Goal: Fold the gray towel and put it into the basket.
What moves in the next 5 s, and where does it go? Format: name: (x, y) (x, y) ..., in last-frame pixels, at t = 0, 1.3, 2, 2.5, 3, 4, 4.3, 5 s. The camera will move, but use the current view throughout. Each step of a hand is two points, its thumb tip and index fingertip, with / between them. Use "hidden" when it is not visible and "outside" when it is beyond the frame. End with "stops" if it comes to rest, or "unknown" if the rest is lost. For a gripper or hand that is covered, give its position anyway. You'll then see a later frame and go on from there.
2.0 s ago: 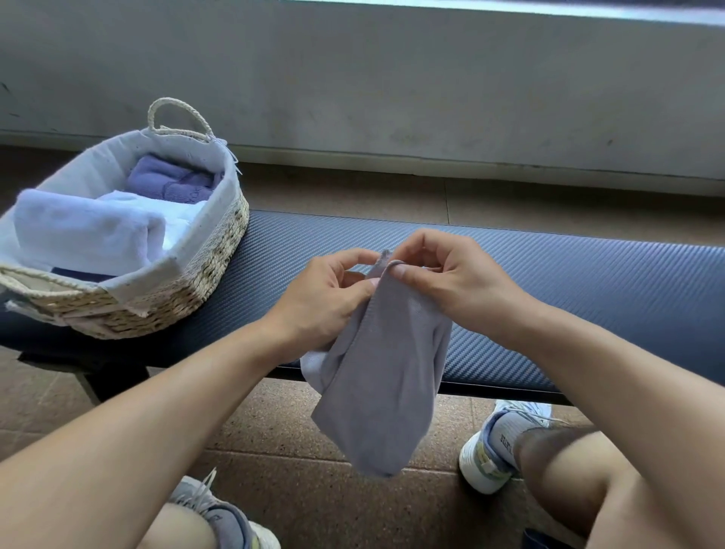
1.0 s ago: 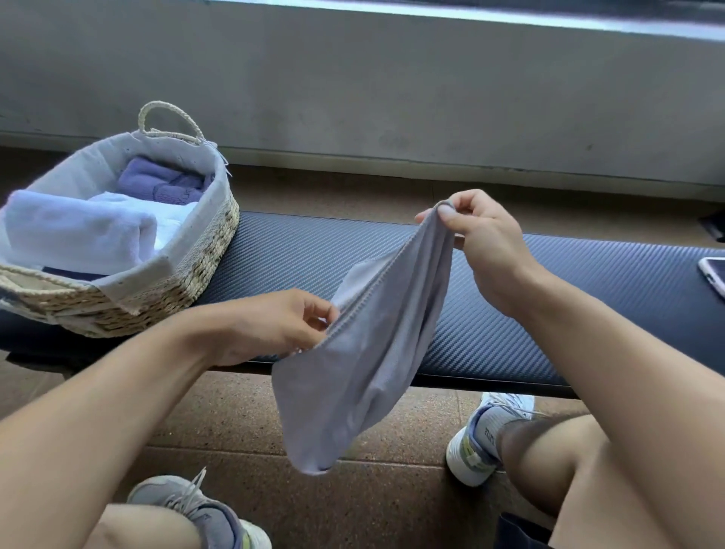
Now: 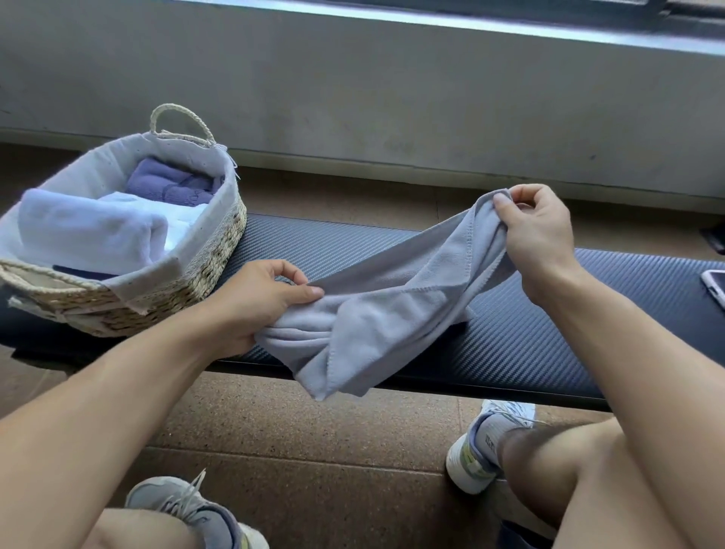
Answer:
gray towel: (379, 308) (392, 345) (374, 373) (372, 363) (372, 371) (371, 370) (374, 354) (411, 293)
left hand: (324, 292)/(308, 288) (292, 336)/(292, 324) (368, 307)/(361, 297) (372, 278)/(369, 289) (368, 283)/(369, 292) (373, 293)/(373, 296) (389, 320)/(375, 323) (358, 278)/(367, 288)
right hand: (501, 191)/(504, 194) (459, 299)/(464, 300) (387, 322)/(400, 314) (387, 291)/(382, 290) (372, 284)/(370, 287) (368, 284)/(369, 284) (414, 231)/(415, 239) (478, 194)/(478, 199)

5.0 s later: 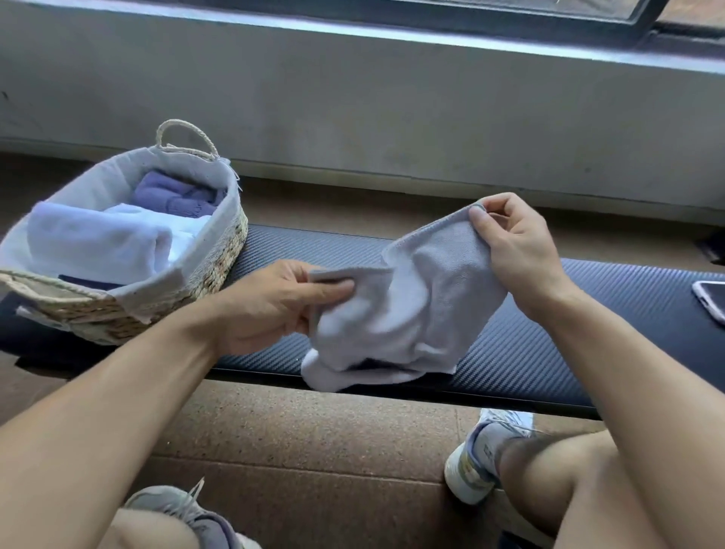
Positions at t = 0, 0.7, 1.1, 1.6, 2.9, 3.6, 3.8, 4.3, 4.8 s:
gray towel: (408, 303) (392, 353) (420, 316) (400, 335) (393, 310) (403, 180) (411, 133) (391, 289) (375, 287)
left hand: (356, 290)/(365, 299) (376, 308)/(367, 283) (371, 392)/(340, 375) (382, 286)/(356, 246) (288, 238)/(294, 270) (279, 139)/(314, 145) (284, 161)/(302, 170) (300, 312)/(312, 307) (293, 312)/(285, 334)
right hand: (472, 208)/(472, 213) (382, 268)/(389, 273) (466, 219)/(466, 226) (389, 271)/(394, 274) (487, 242)/(483, 262) (541, 146)/(533, 158) (549, 157)/(540, 171) (481, 325)/(488, 323) (450, 336)/(445, 330)

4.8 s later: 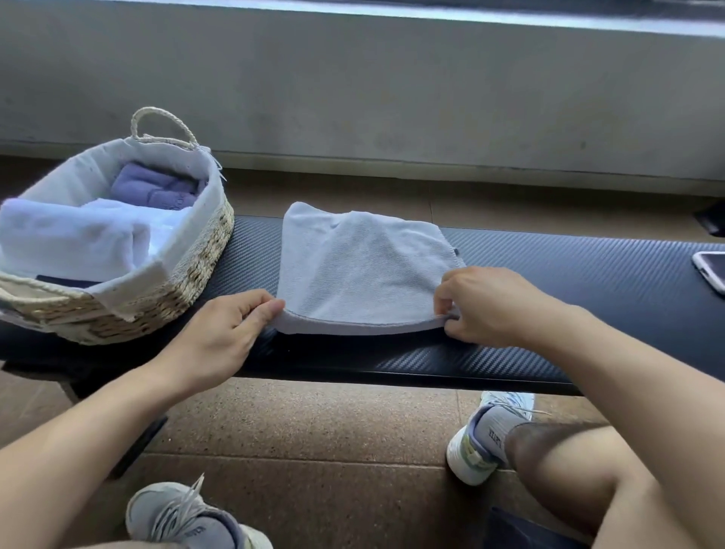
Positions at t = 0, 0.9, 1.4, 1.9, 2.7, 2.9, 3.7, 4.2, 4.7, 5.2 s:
gray towel: (365, 272) (370, 312) (392, 342) (378, 316) (368, 306) (368, 300) (375, 306) (373, 306) (376, 313) (371, 308)
left hand: (281, 302)/(275, 325) (274, 196)/(272, 239) (309, 248)/(300, 277) (285, 194)/(290, 218) (363, 251)/(349, 205) (438, 332)/(418, 309) (369, 308)/(374, 307) (361, 303)/(354, 272) (397, 333)/(361, 271) (385, 403)/(380, 305)
right hand: (446, 319)/(440, 314) (453, 224)/(464, 227) (513, 269)/(463, 255) (456, 221)/(461, 218) (450, 225)/(451, 203) (446, 255)/(451, 249) (435, 295)/(419, 271) (423, 325)/(446, 324) (491, 391)/(501, 395) (461, 308)/(479, 313)

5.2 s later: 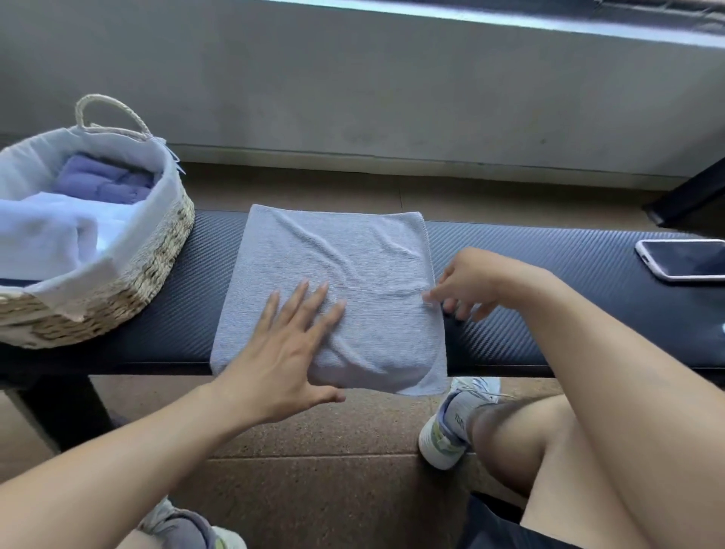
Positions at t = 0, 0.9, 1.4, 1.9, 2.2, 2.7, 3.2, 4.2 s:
gray towel: (334, 300) (325, 298) (329, 295) (320, 313) (321, 312) (319, 313) (313, 327) (325, 325)
left hand: (350, 393)/(344, 297) (347, 365)/(337, 337) (369, 326)/(358, 283) (326, 236)/(338, 243) (322, 239)/(333, 232) (303, 278)/(273, 241) (322, 289)/(300, 286) (328, 265)/(333, 262)
right hand: (423, 297)/(441, 302) (390, 285)/(387, 274) (410, 261)/(422, 268) (319, 259)/(317, 268) (329, 227)/(334, 201) (340, 301)/(340, 271) (339, 281)/(346, 259) (334, 272)/(356, 256)

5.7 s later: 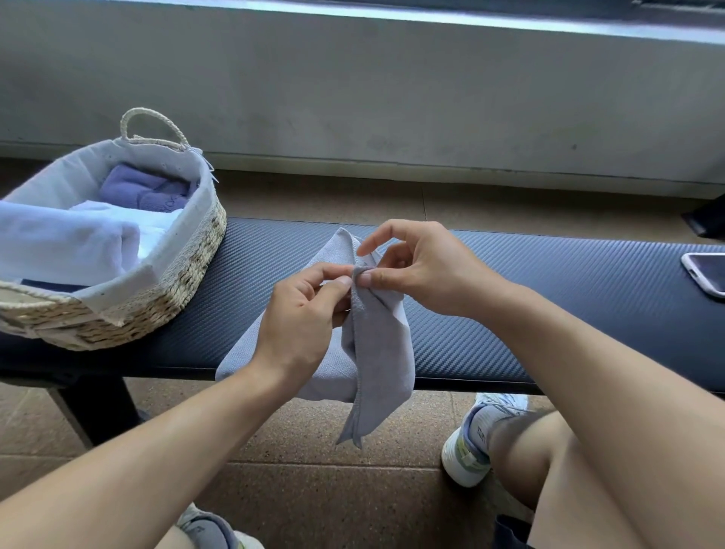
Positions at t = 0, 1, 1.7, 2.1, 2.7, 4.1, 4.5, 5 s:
gray towel: (357, 340) (315, 384) (358, 342) (346, 338) (397, 337) (377, 333) (371, 326) (370, 314)
left hand: (350, 276)/(363, 276) (310, 285)/(303, 297) (227, 230)/(228, 246) (232, 235)/(229, 251) (266, 261)/(258, 263) (281, 246)/(276, 249) (279, 234)/(278, 239) (275, 219)/(277, 222)
right hand: (357, 277)/(361, 260) (395, 334)/(378, 302) (439, 302)/(456, 282) (447, 278)/(475, 280) (463, 276)/(469, 261) (439, 270)/(461, 271) (442, 244)/(452, 244) (440, 214)/(448, 215)

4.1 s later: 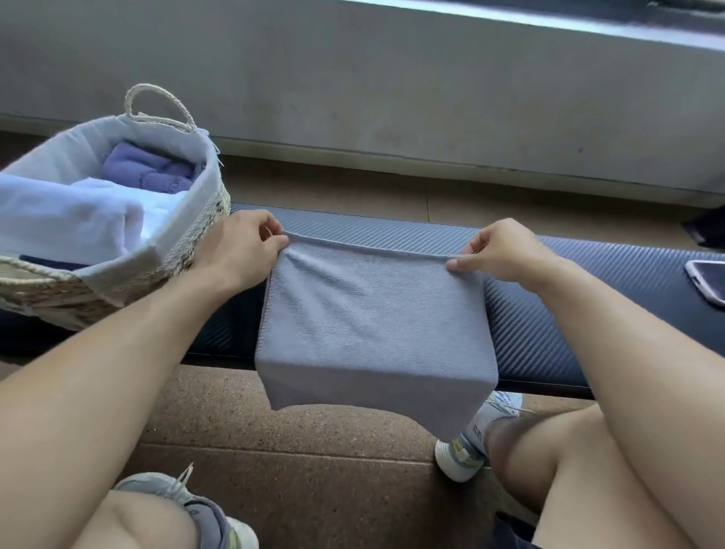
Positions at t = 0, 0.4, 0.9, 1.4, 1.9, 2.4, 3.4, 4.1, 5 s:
gray towel: (379, 326) (373, 319) (373, 307) (367, 308) (369, 309) (369, 311) (363, 306) (364, 299) (373, 288)
left hand: (286, 234)/(281, 237) (284, 222)/(283, 227) (280, 206)/(282, 209) (343, 260)/(325, 225) (330, 239)/(312, 211) (333, 231)/(311, 206) (326, 267)/(300, 229) (329, 252)/(303, 217) (305, 385)/(308, 305)
right hand: (444, 266)/(467, 268) (448, 239)/(459, 240) (448, 209)/(456, 210) (388, 255)/(397, 227) (403, 243)/(419, 217) (401, 237)/(418, 216) (367, 270)/(386, 239) (367, 255)/(386, 227) (337, 394)/(325, 356)

